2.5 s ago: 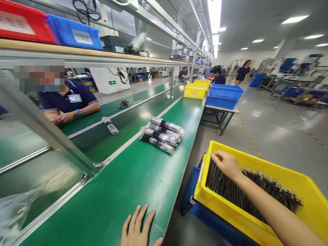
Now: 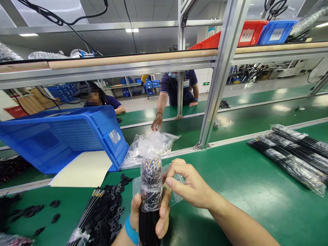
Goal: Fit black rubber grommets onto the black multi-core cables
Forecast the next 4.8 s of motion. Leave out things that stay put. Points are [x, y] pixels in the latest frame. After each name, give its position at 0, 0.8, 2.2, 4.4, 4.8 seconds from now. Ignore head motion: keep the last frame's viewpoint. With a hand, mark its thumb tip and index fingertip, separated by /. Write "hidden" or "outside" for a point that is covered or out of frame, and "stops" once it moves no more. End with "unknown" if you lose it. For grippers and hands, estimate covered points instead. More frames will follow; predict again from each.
black cable bundle with coloured wire ends: [150, 217] [147, 208] hidden hidden [81, 206]
strip of clear plastic wrap: [151, 182] [150, 173] [169, 160] [196, 162] [233, 164]
left hand: [138, 194]/[164, 215] [137, 177]/[164, 179] unknown
right hand: [164, 180]/[169, 187] [163, 173]/[162, 168] [170, 162]/[176, 171] [284, 139]/[281, 137] [284, 129]/[275, 129]

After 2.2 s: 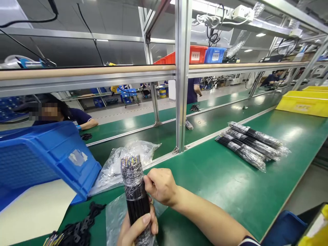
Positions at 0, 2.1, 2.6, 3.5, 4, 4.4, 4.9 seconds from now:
black cable bundle with coloured wire ends: hidden hidden outside outside [65, 242] [57, 238] [45, 241]
strip of clear plastic wrap: [133, 178] [170, 169] [176, 171] [198, 169] [190, 188] stops
strip of clear plastic wrap: hidden hidden hidden hidden outside outside [104, 243]
right hand: [143, 177]/[151, 185] [235, 134]/[232, 133] [230, 128]/[225, 128] [201, 133]/[198, 137] [200, 168]/[184, 157] [158, 234]/[152, 193] [135, 244]/[120, 225]

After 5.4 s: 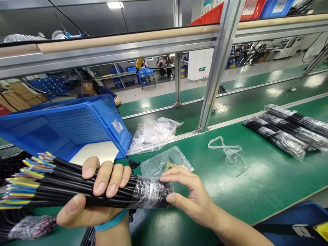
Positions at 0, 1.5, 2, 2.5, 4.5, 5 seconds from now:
black cable bundle with coloured wire ends: [92, 187] hidden [106, 191] [80, 181] [97, 180] [74, 179]
strip of clear plastic wrap: [151, 193] [176, 163] [127, 200] [178, 176] [223, 166] [233, 166]
right hand: [165, 198]/[160, 182] [272, 145]/[284, 156] [175, 236]/[168, 201] [227, 158]/[231, 170] unknown

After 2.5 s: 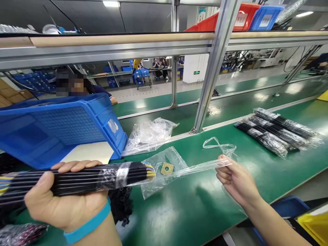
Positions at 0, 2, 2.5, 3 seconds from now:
black cable bundle with coloured wire ends: [77, 181] [94, 179] [71, 178] [100, 176]
strip of clear plastic wrap: [177, 173] [218, 163] [228, 162] [233, 158]
left hand: [59, 174]/[61, 169] [69, 165]/[79, 152] [64, 171]/[66, 161] [70, 164]/[82, 153]

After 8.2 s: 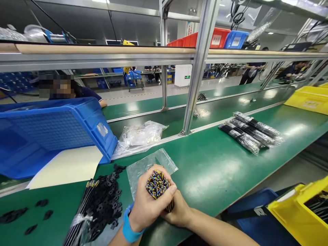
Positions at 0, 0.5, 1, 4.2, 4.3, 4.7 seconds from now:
black cable bundle with coloured wire ends: [160, 189] [159, 186] [173, 177] [186, 196] [192, 189] [182, 192]
left hand: [174, 186]/[169, 183] [151, 138]/[148, 149] [138, 128]/[150, 131] [174, 216]/[171, 199] [171, 215]/[170, 198] [163, 205]/[168, 195]
right hand: [157, 213]/[155, 187] [160, 225]/[151, 202] [177, 191]/[162, 173] unknown

